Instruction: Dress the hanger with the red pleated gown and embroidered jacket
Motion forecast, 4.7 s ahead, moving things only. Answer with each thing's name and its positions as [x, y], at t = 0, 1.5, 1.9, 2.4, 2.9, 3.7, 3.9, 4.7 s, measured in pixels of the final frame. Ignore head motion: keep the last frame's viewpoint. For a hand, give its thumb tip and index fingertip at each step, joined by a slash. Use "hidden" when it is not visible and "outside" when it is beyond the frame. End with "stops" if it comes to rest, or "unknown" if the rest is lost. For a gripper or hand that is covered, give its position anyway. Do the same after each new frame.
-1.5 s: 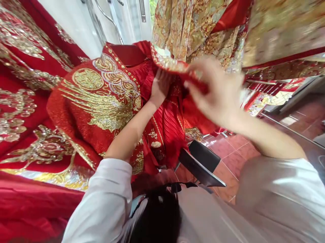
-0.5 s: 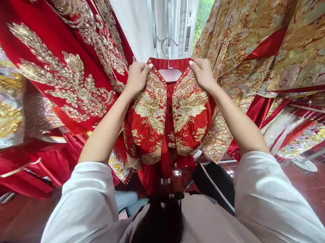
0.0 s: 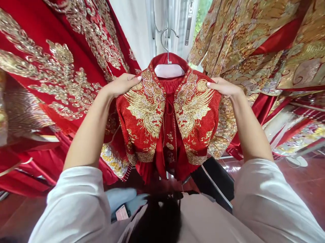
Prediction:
right hand: [205, 86]/[201, 88] [187, 67]/[189, 76] [195, 89]/[198, 81] [184, 133]/[184, 126] [170, 140]/[167, 135] [184, 161]/[184, 161] [179, 164]/[180, 161] [171, 166]/[174, 162]

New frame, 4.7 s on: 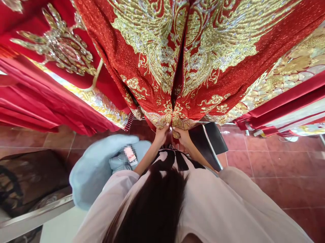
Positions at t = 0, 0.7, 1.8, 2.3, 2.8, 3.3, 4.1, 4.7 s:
red jacket with gold embroidery: [180, 57] [180, 57] [181, 46] [181, 43] [180, 49] [181, 44] [181, 40] [176, 36]
left hand: [169, 124]/[166, 122] [171, 124]/[168, 122] [172, 121]/[168, 121] [174, 123]/[169, 121] [172, 123]/[168, 123] [171, 124]/[168, 122] [170, 119]/[169, 116] [171, 116]/[169, 114]
right hand: [172, 128]/[175, 123] [173, 127]/[177, 121] [174, 126]/[178, 121] [175, 124]/[178, 119] [171, 131]/[172, 133] [171, 124]/[173, 129] [170, 108]/[170, 108] outside

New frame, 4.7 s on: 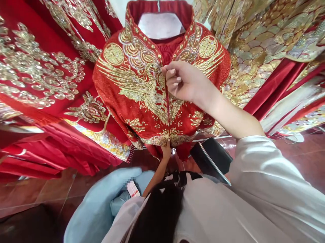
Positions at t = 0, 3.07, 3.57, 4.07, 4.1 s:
right hand: [165, 71]/[164, 71] [176, 138]/[179, 137] [192, 152]/[194, 150] [204, 85]/[247, 55] [204, 80]/[244, 50]

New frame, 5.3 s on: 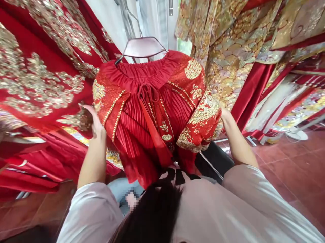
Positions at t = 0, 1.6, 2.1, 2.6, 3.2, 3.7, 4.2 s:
red jacket with gold embroidery: [201, 123] [189, 163] stops
red pleated gown: [150, 115] [157, 107] [159, 107] [163, 109] [156, 112] stops
right hand: [209, 98]/[211, 106] [164, 146]/[164, 145] [150, 108]/[152, 112] [147, 114]/[151, 120] [162, 103]/[157, 100] [159, 108]/[156, 108] [155, 108]/[157, 112]

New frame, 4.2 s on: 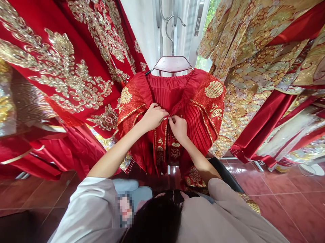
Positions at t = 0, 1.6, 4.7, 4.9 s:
red pleated gown: [171, 122] hidden [171, 129] [179, 132]

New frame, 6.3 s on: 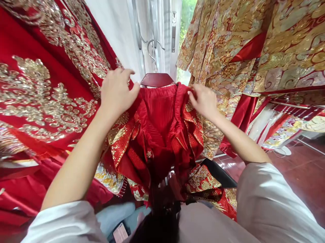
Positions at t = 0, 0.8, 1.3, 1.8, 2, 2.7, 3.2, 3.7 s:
maroon hanger with metal hook: [157, 80] [157, 80] [157, 80] [157, 80] [157, 80] [155, 76] [151, 78] [150, 77]
left hand: [142, 83]/[141, 76] [135, 91]/[137, 98] [135, 84]/[128, 96] [140, 85]/[139, 94] [142, 94]/[140, 95] [173, 80]/[175, 81] [175, 79]/[175, 82] [174, 80]/[174, 84]
right hand: [185, 95]/[186, 92] [184, 84]/[186, 94] [183, 89]/[178, 89] [183, 87]/[181, 92] [190, 77]/[185, 87] [185, 87]/[189, 96] [187, 80]/[184, 86] [202, 102]/[201, 107]

